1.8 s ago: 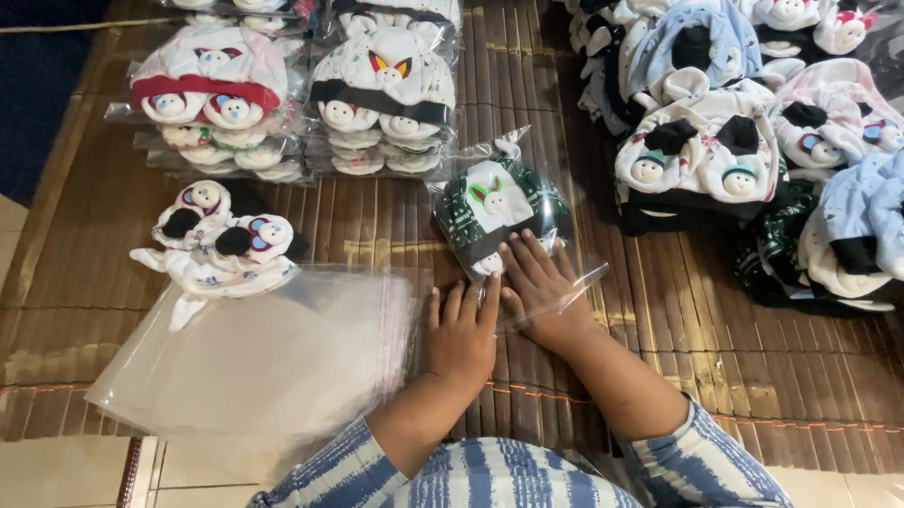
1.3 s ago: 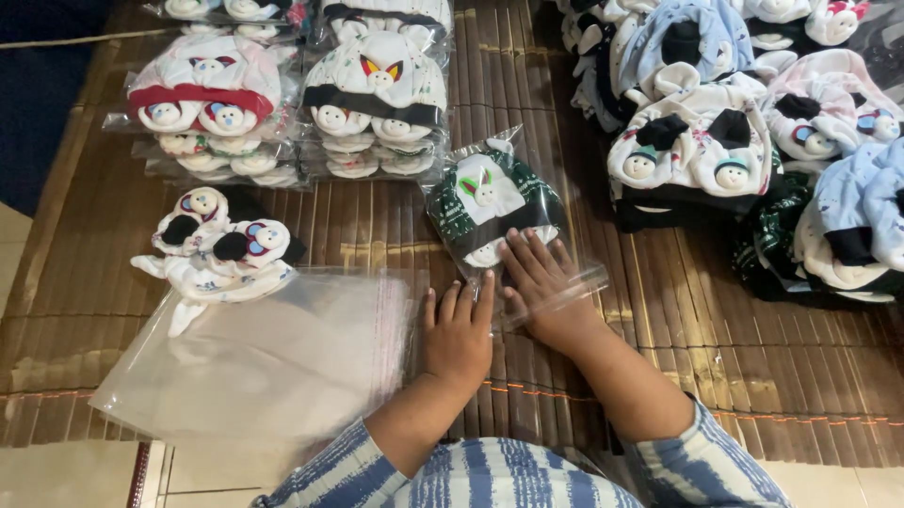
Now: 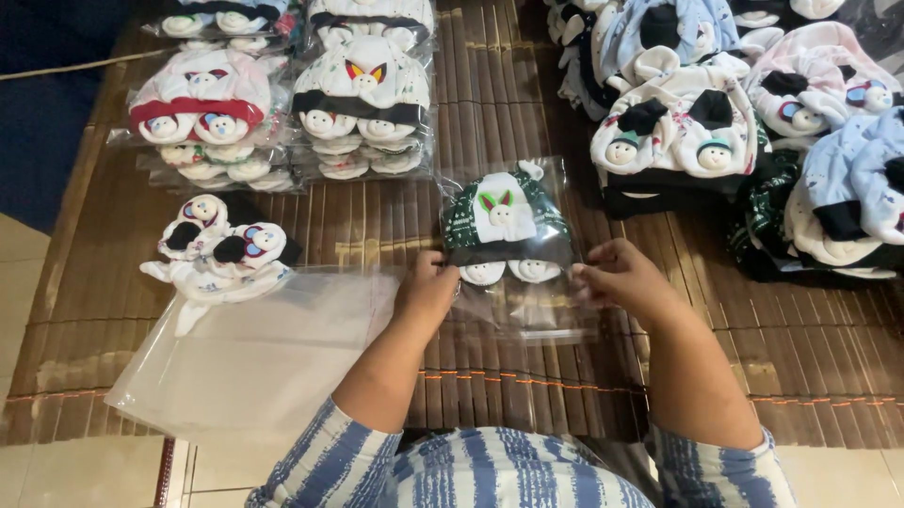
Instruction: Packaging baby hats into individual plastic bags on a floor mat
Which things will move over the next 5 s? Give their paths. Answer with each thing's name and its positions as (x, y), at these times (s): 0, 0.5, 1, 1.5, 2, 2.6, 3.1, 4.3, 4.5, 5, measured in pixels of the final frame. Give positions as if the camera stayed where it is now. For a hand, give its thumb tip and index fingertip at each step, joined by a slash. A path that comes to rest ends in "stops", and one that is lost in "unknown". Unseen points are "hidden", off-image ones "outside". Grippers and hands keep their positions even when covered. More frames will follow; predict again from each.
green and white baby hat set in clear plastic bag: (507, 240) (505, 239) (508, 239) (509, 242) (510, 241) (508, 242) (508, 241) (513, 237) (518, 237) (524, 222)
left hand: (456, 272)/(443, 259) (455, 275)/(442, 261) (454, 275)/(442, 250) (450, 263)/(445, 260) (441, 265)/(443, 266) (443, 268)/(437, 269) (446, 286)/(442, 281) (445, 271)/(450, 269) (446, 268)/(455, 265) (450, 267)/(453, 260)
right hand: (579, 270)/(591, 256) (561, 274)/(569, 261) (567, 283)/(569, 265) (575, 272)/(578, 266) (583, 275)/(581, 276) (579, 275)/(580, 274) (580, 286)/(577, 280) (586, 274)/(587, 273) (596, 273)/(594, 272) (603, 277)/(606, 265)

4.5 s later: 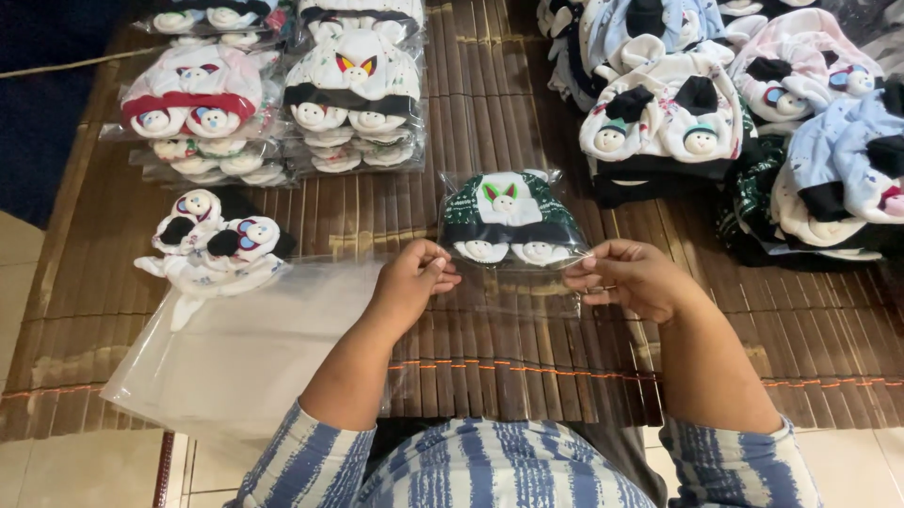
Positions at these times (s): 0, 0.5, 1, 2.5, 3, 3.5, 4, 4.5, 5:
green and white baby hat set in clear plastic bag: (510, 227) (516, 211) (515, 235) (525, 246) (525, 242) (522, 242) stops
left hand: (439, 260)/(448, 256) (442, 257)/(445, 250) (448, 293)/(455, 279) (444, 279)/(443, 267) (528, 223)/(515, 179) (525, 226)/(527, 182) (523, 229)/(520, 184) (523, 232)/(499, 183) (504, 208)/(484, 179)
right hand: (587, 261)/(586, 260) (594, 265)/(597, 253) (588, 293)/(587, 282) (591, 312)/(600, 297) (537, 224)/(544, 188) (531, 231)/(528, 190) (530, 232)/(529, 190) (529, 234)/(537, 194) (526, 235)/(547, 190)

